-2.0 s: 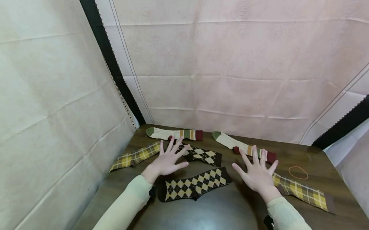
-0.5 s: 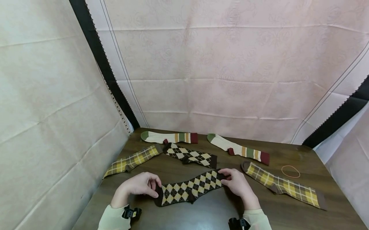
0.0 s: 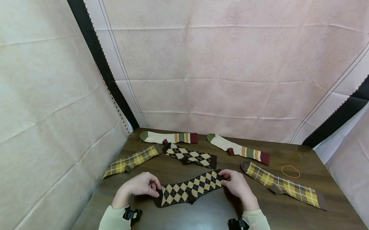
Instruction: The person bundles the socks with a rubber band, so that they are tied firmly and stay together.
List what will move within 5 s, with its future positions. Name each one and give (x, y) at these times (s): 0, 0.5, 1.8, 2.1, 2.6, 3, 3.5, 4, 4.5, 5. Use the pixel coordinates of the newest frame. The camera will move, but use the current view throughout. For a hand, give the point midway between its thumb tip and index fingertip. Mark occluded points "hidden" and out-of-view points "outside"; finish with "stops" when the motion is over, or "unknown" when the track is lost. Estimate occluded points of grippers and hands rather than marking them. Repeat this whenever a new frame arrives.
dark argyle sock with small tan diamonds: (191, 190) (194, 189) (205, 188) stops
left hand: (158, 193) (163, 182) (175, 177) (174, 176) (175, 177) (174, 177) (174, 176) (174, 175) (172, 155) (168, 147)
right hand: (219, 178) (224, 182) (238, 190) (239, 190) (239, 190) (239, 189) (239, 189) (239, 187) (220, 168) (211, 158)

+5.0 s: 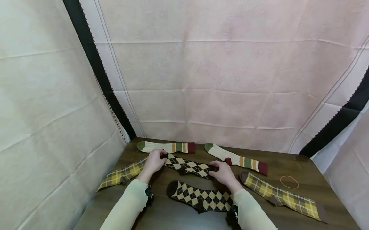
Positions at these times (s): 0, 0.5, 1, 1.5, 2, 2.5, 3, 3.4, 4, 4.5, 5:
dark brown argyle sock with large diamonds: (186, 166) (186, 166) (188, 168) (198, 175) (207, 189) (207, 197) stops
left hand: (165, 156) (163, 158) (165, 157) (170, 162) (178, 178) (178, 188) (179, 184) (180, 181) (180, 185) (179, 188) (179, 188)
right hand: (208, 168) (207, 171) (211, 169) (225, 175) (237, 189) (234, 193) (234, 197) (237, 199) stops

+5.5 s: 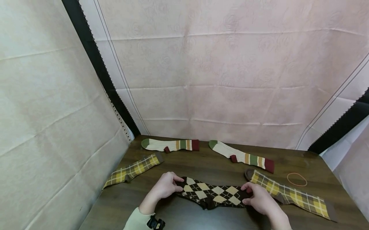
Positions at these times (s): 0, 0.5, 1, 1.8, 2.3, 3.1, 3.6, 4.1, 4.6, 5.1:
yellow plaid sock: (131, 171) (131, 171) (131, 171) (131, 171) (136, 172) (164, 169) (178, 170) stops
left hand: (182, 185) (183, 185) (175, 176) (148, 165) (154, 167) (181, 169) (194, 169) (166, 158) (153, 163) (149, 166)
right hand: (240, 196) (240, 196) (240, 189) (231, 178) (228, 179) (217, 176) (210, 171) (208, 166) stops

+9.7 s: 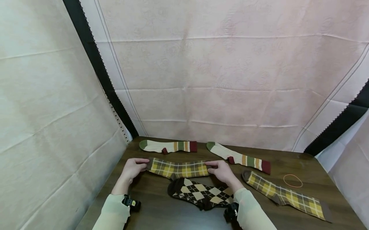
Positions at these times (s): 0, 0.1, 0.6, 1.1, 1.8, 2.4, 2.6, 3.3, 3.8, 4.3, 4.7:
yellow plaid sock: (178, 170) (177, 170) (181, 165) (194, 174) (204, 188) (205, 194) stops
left hand: (146, 163) (146, 162) (149, 155) (159, 160) (169, 171) (170, 178) (171, 180) (171, 186) (171, 186) (168, 179) (167, 178)
right hand: (205, 167) (205, 167) (212, 163) (227, 171) (239, 184) (238, 193) (238, 194) (240, 197) (241, 196) (241, 191) (244, 189)

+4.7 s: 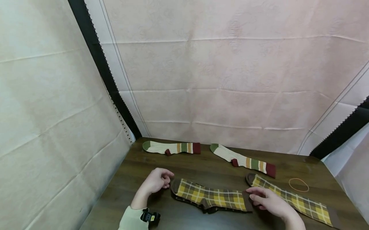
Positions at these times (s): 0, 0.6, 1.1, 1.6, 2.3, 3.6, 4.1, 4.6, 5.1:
yellow plaid sock: (291, 200) (291, 200) (290, 200) (283, 197) (248, 184) (218, 176) stops
left hand: (170, 179) (172, 176) (174, 176) (174, 176) (180, 171) (183, 165) (184, 159) (188, 163) (186, 165)
right hand: (248, 192) (260, 183) (268, 185) (262, 185) (234, 178) (210, 168) (239, 174) (244, 180) (245, 178)

